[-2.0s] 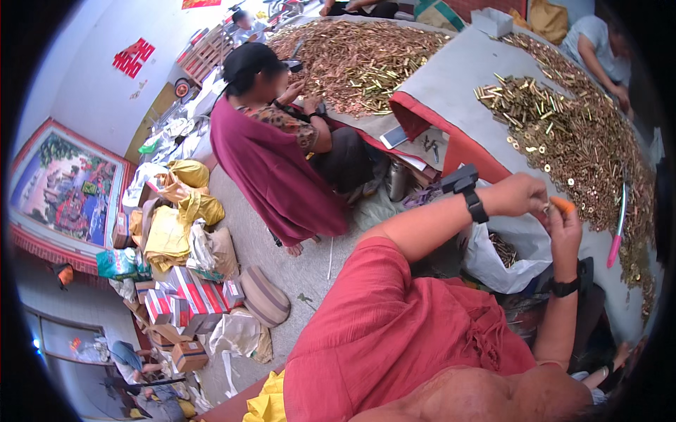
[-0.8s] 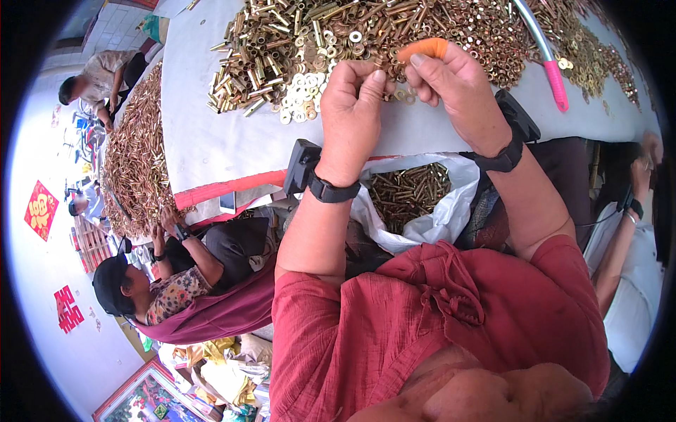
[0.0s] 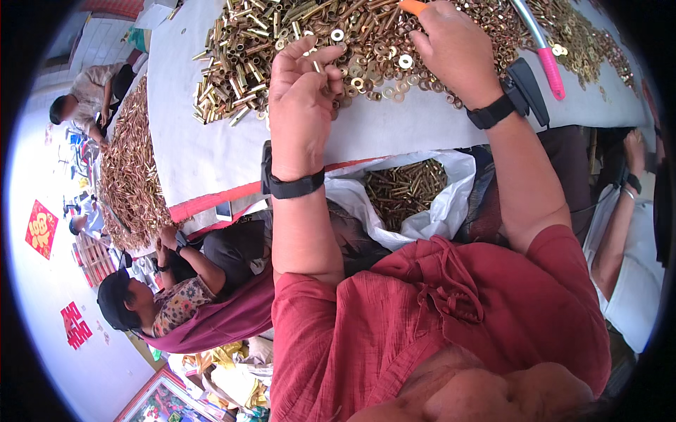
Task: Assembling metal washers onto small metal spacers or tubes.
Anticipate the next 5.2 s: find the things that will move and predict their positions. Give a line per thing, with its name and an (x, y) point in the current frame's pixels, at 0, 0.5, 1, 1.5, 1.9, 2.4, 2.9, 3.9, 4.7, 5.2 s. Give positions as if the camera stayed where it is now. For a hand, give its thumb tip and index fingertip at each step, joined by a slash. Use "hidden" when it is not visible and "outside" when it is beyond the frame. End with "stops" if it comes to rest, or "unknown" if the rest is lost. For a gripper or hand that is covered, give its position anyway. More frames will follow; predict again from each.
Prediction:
brass sleeve tube: (319, 70) (339, 63) (343, 67) (344, 65) (329, 59) (323, 62) (343, 68) (373, 75) (363, 83) hidden
brass threaded bolt: hidden hidden hidden (406, 15) (355, 63) (352, 72) (360, 76) (376, 73) (365, 82) hidden
left hand: (323, 66)/(313, 39) (336, 64)/(332, 38) (335, 65)/(336, 47) (332, 62)/(342, 50) (318, 60)/(320, 50) (310, 59)/(314, 50) (341, 64)/(355, 72) (375, 84)/(377, 79) (356, 91)/(359, 90) (364, 92)/(364, 92)
right hand: (420, 32)/(412, 7) (419, 27)/(412, 9) (434, 25)/(424, 5) (403, 19)/(404, 12) (369, 71)/(367, 59) (370, 81)/(358, 46) (380, 80)/(370, 40) (379, 66)/(374, 54) (377, 88)/(370, 78) (380, 92)/(395, 84)

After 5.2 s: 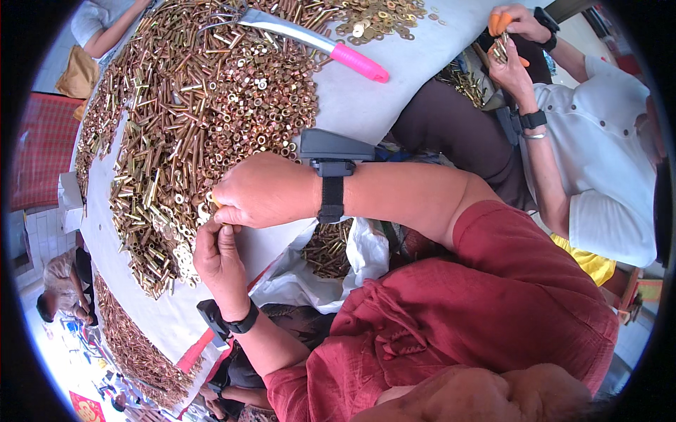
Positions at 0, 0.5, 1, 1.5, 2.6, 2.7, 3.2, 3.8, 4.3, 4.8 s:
brass sleeve tube: hidden hidden hidden (220, 226) (211, 227) (210, 227) (203, 225) (194, 222) (178, 235) (207, 222)
brass threaded bolt: hidden hidden hidden (221, 224) (213, 224) (211, 223) (202, 221) (191, 218) (175, 232) (206, 219)
left hand: (227, 224)/(228, 222) (220, 229)/(219, 230) (229, 228)/(225, 231) (227, 232)/(226, 227) (215, 233)/(217, 230) (217, 232)/(218, 230) (197, 230)/(202, 232) (194, 228)/(199, 225) (178, 239)/(185, 237) (208, 229)/(212, 225)
right hand: (232, 222)/(241, 202) (222, 229)/(226, 208) (221, 230)/(215, 219) (226, 226)/(219, 214) (218, 229)/(213, 216) (218, 231)/(218, 214) (213, 237)/(189, 207) (216, 246)/(193, 213) (238, 197)/(231, 188) (237, 209)/(230, 202)

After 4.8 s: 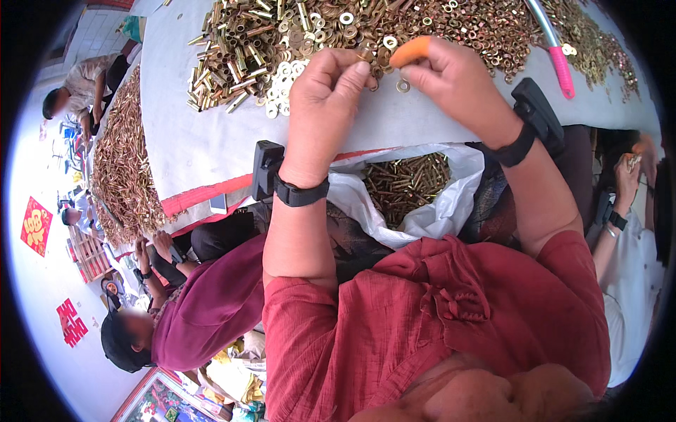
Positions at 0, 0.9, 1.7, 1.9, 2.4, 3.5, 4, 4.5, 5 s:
brass sleeve tube: (365, 58) (400, 79) (385, 57) (380, 50) (358, 59) hidden hidden hidden (394, 117)
brass threaded bolt: (368, 55) (403, 76) (387, 55) (382, 48) (362, 60) hidden hidden hidden (397, 115)
left hand: (363, 65)/(365, 66) (397, 90)/(395, 86) (370, 76)/(372, 80) (379, 63)/(378, 76) (326, 70)/(326, 72) (376, 83)/(378, 96) (385, 94)/(385, 104) (382, 94)/(385, 94) (390, 127)/(387, 124)
right hand: (406, 73)/(399, 62) (413, 78)/(406, 67) (385, 72)/(388, 60) (404, 61)/(396, 51) (402, 80)/(375, 53) (401, 76)/(398, 70) (401, 97)/(404, 85) (408, 93)/(408, 86) (400, 106)/(394, 100)

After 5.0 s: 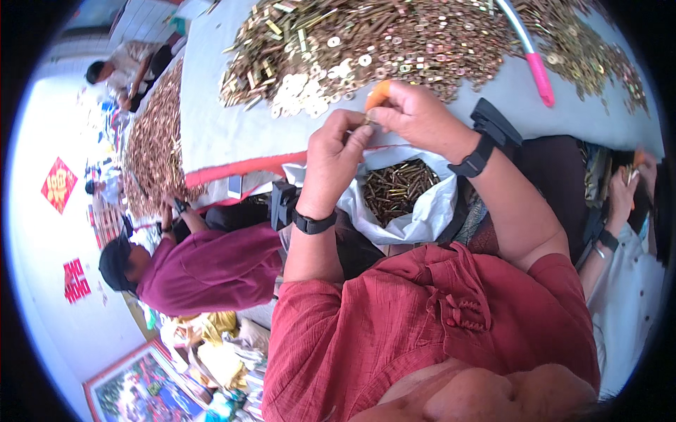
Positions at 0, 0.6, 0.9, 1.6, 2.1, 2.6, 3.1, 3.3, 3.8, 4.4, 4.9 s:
bunch of brass sleeve tubes: hidden (199, 95) (199, 95) (199, 95) (195, 101) (164, 128) (161, 125) (163, 121) (199, 94) (154, 131) (171, 132)
left hand: (365, 129)/(363, 127) (237, 98)/(221, 90) (249, 65)/(235, 58) (213, 98)/(208, 87) (235, 84)/(224, 82) (198, 100)/(196, 98) (203, 91)/(196, 92) (204, 98)/(198, 93) (233, 96)/(224, 90) (200, 94)/(197, 97) (240, 92)/(234, 90)
right hand: (371, 112)/(370, 108) (364, 124)/(360, 114) (357, 121)/(355, 113) (358, 117)/(354, 112) (358, 117)/(355, 110) (360, 116)/(355, 110) (358, 118)/(355, 112) (358, 116)/(355, 110) (359, 126)/(362, 118) (354, 115)/(353, 107) (359, 117)/(351, 108)

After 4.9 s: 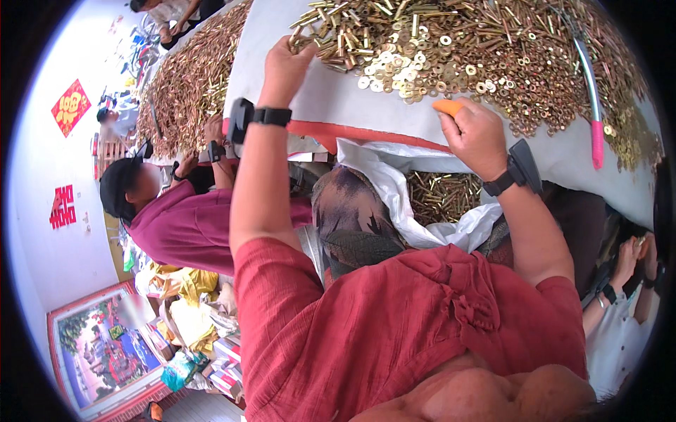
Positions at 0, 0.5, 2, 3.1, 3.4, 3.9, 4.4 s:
bunch of brass sleeve tubes: (299, 43) (459, 79) (429, 88) (415, 78) (422, 86) (414, 76) (412, 88)
brass threaded bolt: hidden hidden hidden (449, 70) (450, 86) (438, 80) hidden
left hand: (315, 49)/(307, 46) (479, 100)/(473, 84) (449, 91)/(458, 86) (431, 83)/(431, 71) (431, 82)/(435, 70) (434, 80)/(440, 72) (436, 96)/(431, 91)
right hand: (443, 117)/(439, 106) (472, 63)/(464, 45) (438, 117)/(427, 69) (467, 82)/(465, 68) (459, 94)/(458, 80) (443, 105)/(450, 56) (467, 108)/(472, 98)

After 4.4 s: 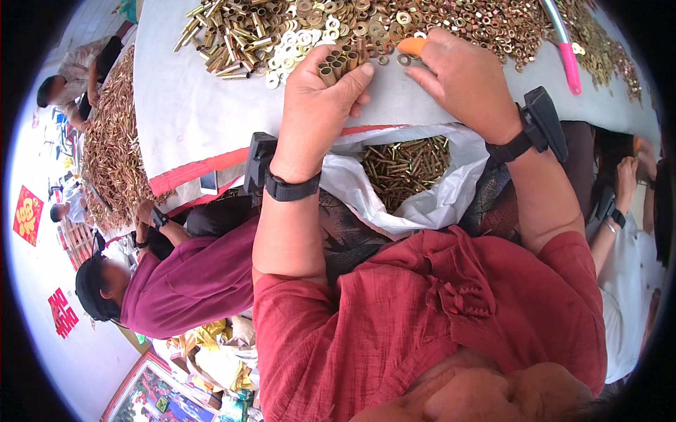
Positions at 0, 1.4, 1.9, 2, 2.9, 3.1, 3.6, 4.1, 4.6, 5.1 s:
bunch of brass sleeve tubes: (338, 65) (335, 70) (343, 74) (344, 73) (341, 79) (346, 79) (356, 73) (337, 55) (329, 56) (350, 61)
brass threaded bolt: hidden (365, 59) (379, 68) (381, 65) (375, 77) (383, 73) (390, 61) (371, 34) hidden hidden
left hand: (371, 66)/(364, 61) (362, 71)/(354, 63) (373, 80)/(367, 70) (375, 81)/(370, 70) (372, 88)/(367, 78) (376, 85)/(368, 73) (384, 77)/(376, 66) (364, 46)/(357, 42) (369, 55)/(364, 49) (384, 60)/(376, 49)
right hand: (415, 67)/(417, 53) (393, 66)/(395, 60) (397, 69)/(384, 55) (401, 67)/(388, 53) (400, 82)/(396, 67) (398, 78)/(400, 65) (399, 64)/(399, 45) (407, 37)/(383, 28) (416, 43)/(398, 39) outside

